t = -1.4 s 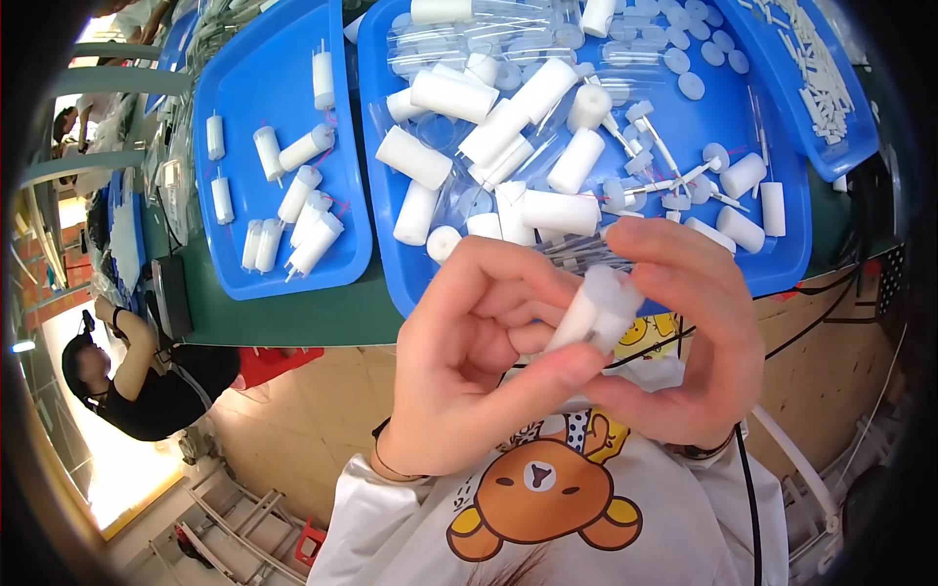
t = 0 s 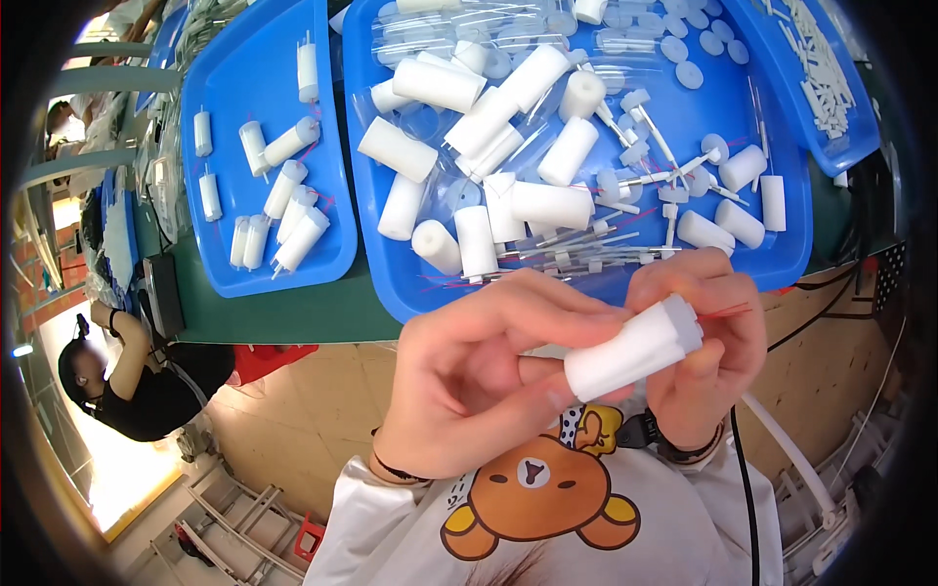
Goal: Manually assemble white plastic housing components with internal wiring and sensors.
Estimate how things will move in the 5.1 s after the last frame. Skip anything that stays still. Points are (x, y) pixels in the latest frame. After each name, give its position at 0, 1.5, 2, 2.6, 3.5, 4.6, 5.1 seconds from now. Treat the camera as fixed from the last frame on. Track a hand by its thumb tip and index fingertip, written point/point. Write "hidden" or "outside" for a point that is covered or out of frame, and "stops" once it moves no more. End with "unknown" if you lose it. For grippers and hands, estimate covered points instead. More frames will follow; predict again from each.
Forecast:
white foam cylinder with cap and red wires: (633, 349) (665, 238) (687, 229) (687, 260) (688, 291) (663, 324) (634, 302)
clear plastic tube: hidden hidden (559, 216) (547, 257) (652, 298) (646, 339) (626, 315)
left hand: (557, 389)/(596, 324) (510, 177)/(506, 133) (558, 251)/(530, 178) (553, 282)/(586, 215) (630, 338)/(620, 235) (623, 355)/(649, 292) (616, 323)/(662, 322)
right hand: (690, 380)/(674, 291) (641, 293)/(668, 215) (671, 288)/(698, 203) (655, 330)/(702, 238) (645, 361)/(679, 272) (700, 340)/(700, 267) (669, 348)/(658, 243)

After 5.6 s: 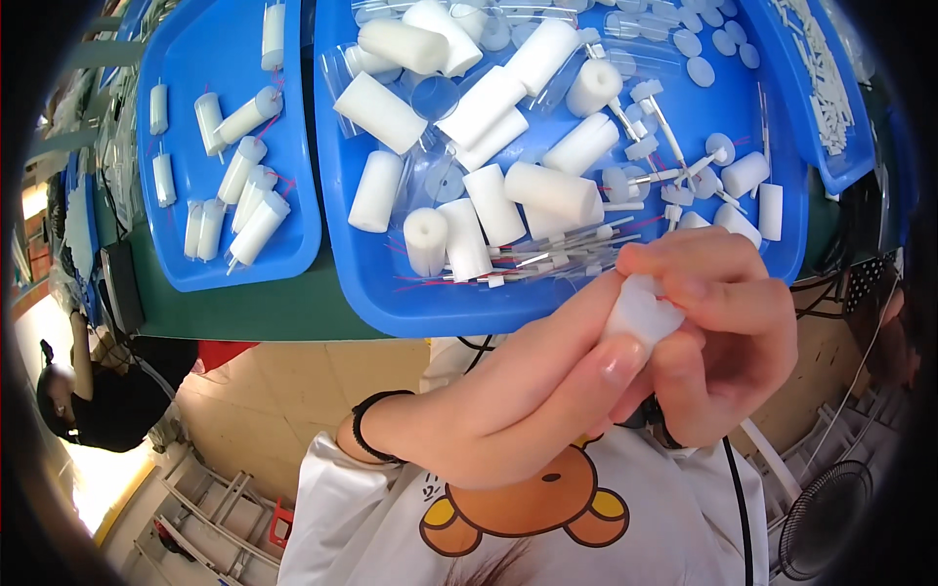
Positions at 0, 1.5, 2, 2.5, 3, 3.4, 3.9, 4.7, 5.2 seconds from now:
white foam cylinder with cap and red wires: (639, 319) (579, 371) (561, 342) (563, 342) (565, 342) (567, 342) (559, 347) (546, 354) (545, 355)
clear plastic tube: (633, 331) (576, 381) (561, 344) (563, 345) (565, 346) (567, 347) (559, 352) (547, 359) hidden
left hand: (624, 363)/(668, 308) (592, 393)/(594, 389) (570, 353)/(582, 370) (547, 396)/(566, 391) (583, 355)/(597, 358) (588, 352)/(592, 363) (584, 362)/(596, 365) (548, 347)/(570, 353) (568, 359)/(567, 368)
right hand: (669, 362)/(682, 285) (540, 428)/(539, 348) (517, 399)/(525, 327) (508, 398)/(498, 359) (531, 386)/(525, 354) (529, 392)/(528, 325) (532, 386)/(523, 357) (535, 407)/(533, 325) (525, 395)/(519, 337)

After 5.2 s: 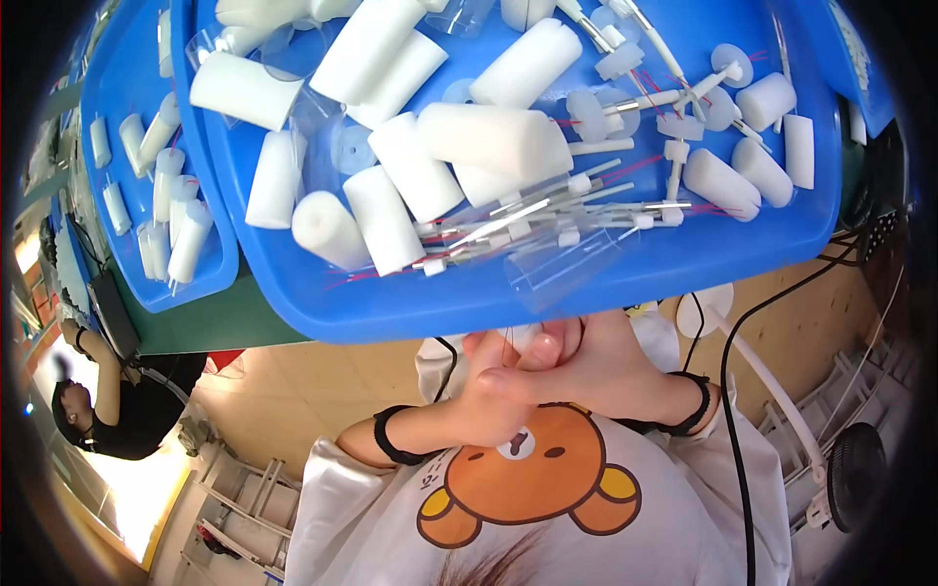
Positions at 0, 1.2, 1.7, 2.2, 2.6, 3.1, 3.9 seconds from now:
white foam cylinder with cap and red wires: (522, 337) hidden (525, 326) (537, 348) (524, 318) (523, 322) (528, 329)
clear plastic tube: hidden hidden hidden (538, 355) (524, 322) (526, 326) (529, 332)
left hand: (551, 339)/(553, 347) (538, 344)/(551, 348) (547, 327)/(561, 334) (534, 364)/(563, 354) (520, 335)/(551, 336) (530, 320)/(555, 328) (532, 350)/(547, 348)
right hand: (494, 392)/(488, 318) (487, 360)/(496, 299) (488, 361)/(488, 320) (519, 413)/(498, 336) (500, 362)/(487, 309) (505, 357)/(496, 313) (494, 366)/(486, 312)

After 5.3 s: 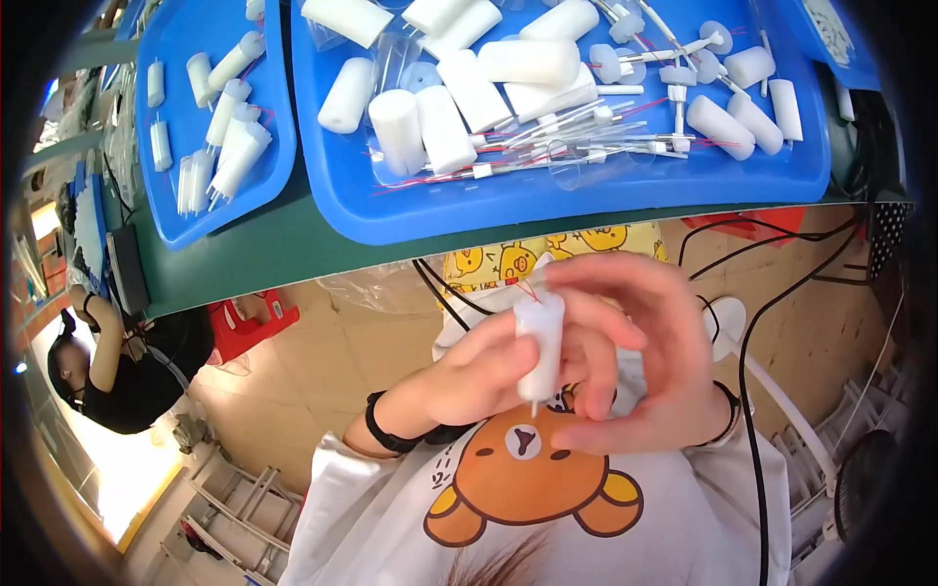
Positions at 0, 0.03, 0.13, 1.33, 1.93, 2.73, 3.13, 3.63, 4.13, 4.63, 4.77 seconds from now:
white foam cylinder with cap and red wires: (538, 346) (537, 352) (537, 365) (547, 363) (546, 356) (221, 302) (224, 152) stops
clear plastic tube: (538, 352) (537, 358) (537, 371) (545, 372) (551, 357) (225, 303) (223, 154) stops
slit white foam cylinder: (558, 23) (558, 23) (558, 23) (558, 23) (558, 23) (558, 23) (558, 23) (558, 23) outside outside outside
left hand: (528, 347)/(627, 339) (522, 350)/(633, 339) (508, 366)/(641, 349) (500, 396)/(561, 403) (518, 455)/(593, 348) (171, 347)/(217, 196) (103, 220)/(168, 139) (486, 94)/(521, 42) outside outside outside
right hand: (555, 436)/(585, 272) (558, 437)/(598, 272) (558, 435)/(612, 284) (529, 412)/(559, 311) (580, 366)/(603, 344) (562, 356)/(556, 324) (582, 317)/(571, 297) (679, 16)/outside (636, 5)/outside outside unknown

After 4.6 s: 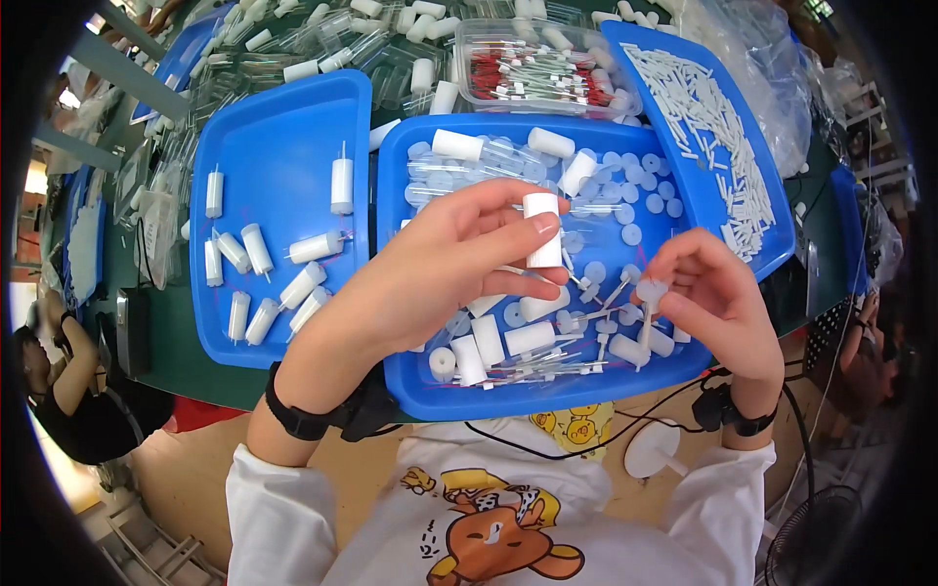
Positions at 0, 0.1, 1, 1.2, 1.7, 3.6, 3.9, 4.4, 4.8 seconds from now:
slit white foam cylinder: (542, 230) (542, 236) (552, 247) (547, 246) (557, 258) (565, 271) (573, 268) (595, 243) (641, 200)
capped stem with red wires: (648, 311) (636, 263) (590, 229) (586, 236) (584, 249) (571, 243) (580, 238) (608, 218) (638, 174)
left hand: (547, 217)/(562, 209) (549, 223)/(561, 209) (542, 236)/(554, 188) (550, 245)/(554, 187) (551, 264)/(556, 198) (542, 310)/(550, 211) (549, 304)/(554, 200) (548, 286)/(557, 201) (539, 270)/(551, 224)
right hand: (664, 294)/(657, 272) (664, 240)/(628, 222) (625, 204)/(584, 176) (619, 213)/(579, 184) (609, 247)/(575, 208) (606, 237)/(577, 208) (619, 227)/(583, 203) (609, 237)/(592, 182) (632, 174)/(615, 167)

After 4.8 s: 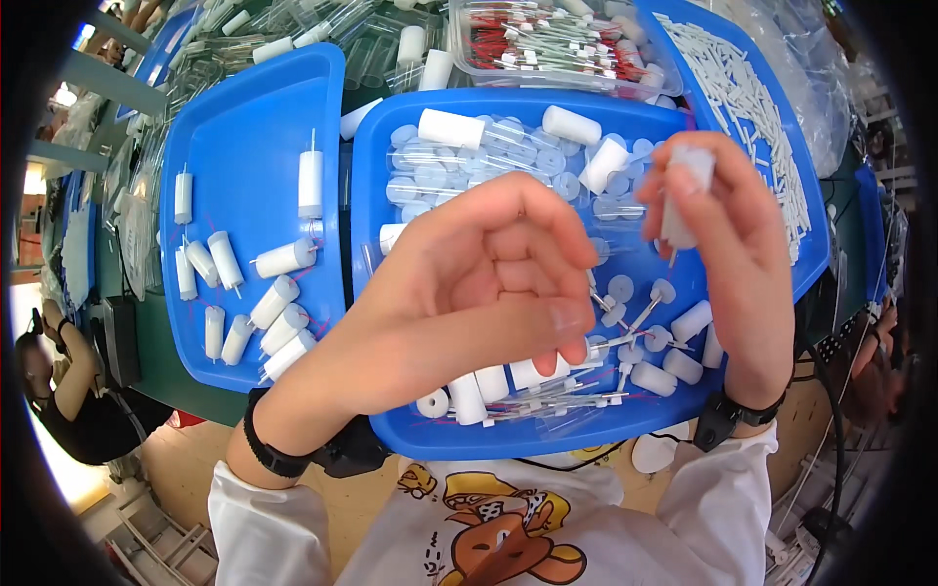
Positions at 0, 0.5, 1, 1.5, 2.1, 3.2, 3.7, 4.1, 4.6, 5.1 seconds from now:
slit white foam cylinder: (684, 205) (650, 236) (679, 301) (702, 250) (711, 211) (651, 287) (655, 335) (658, 321) (642, 283) (600, 296)
capped stem with red wires: (689, 176) (652, 209) (699, 274) (721, 211) (743, 196) (698, 285) (699, 322) (697, 303) (674, 251) (609, 252)
clear plastic tube: hidden hidden (570, 236) (538, 238) (539, 281) (551, 308) (591, 355) (595, 344) (596, 325) (588, 343)
left hand: (557, 321)/(576, 246) (556, 305)/(570, 243) (550, 211)/(581, 226) (510, 175)/(563, 200) (535, 233)/(593, 252) (559, 271)/(597, 303) (590, 313)/(593, 349) (610, 297)/(612, 312) (603, 298)/(614, 282) (604, 309)/(626, 268)
right hand: (683, 177)/(658, 164) (642, 222)/(625, 202) (712, 322)/(647, 247) (747, 234)/(664, 185) (752, 215)/(696, 150) (623, 346)/(643, 266) (628, 395)/(641, 319) (626, 394)/(633, 302) (645, 330)/(633, 202) (649, 283)/(647, 230)

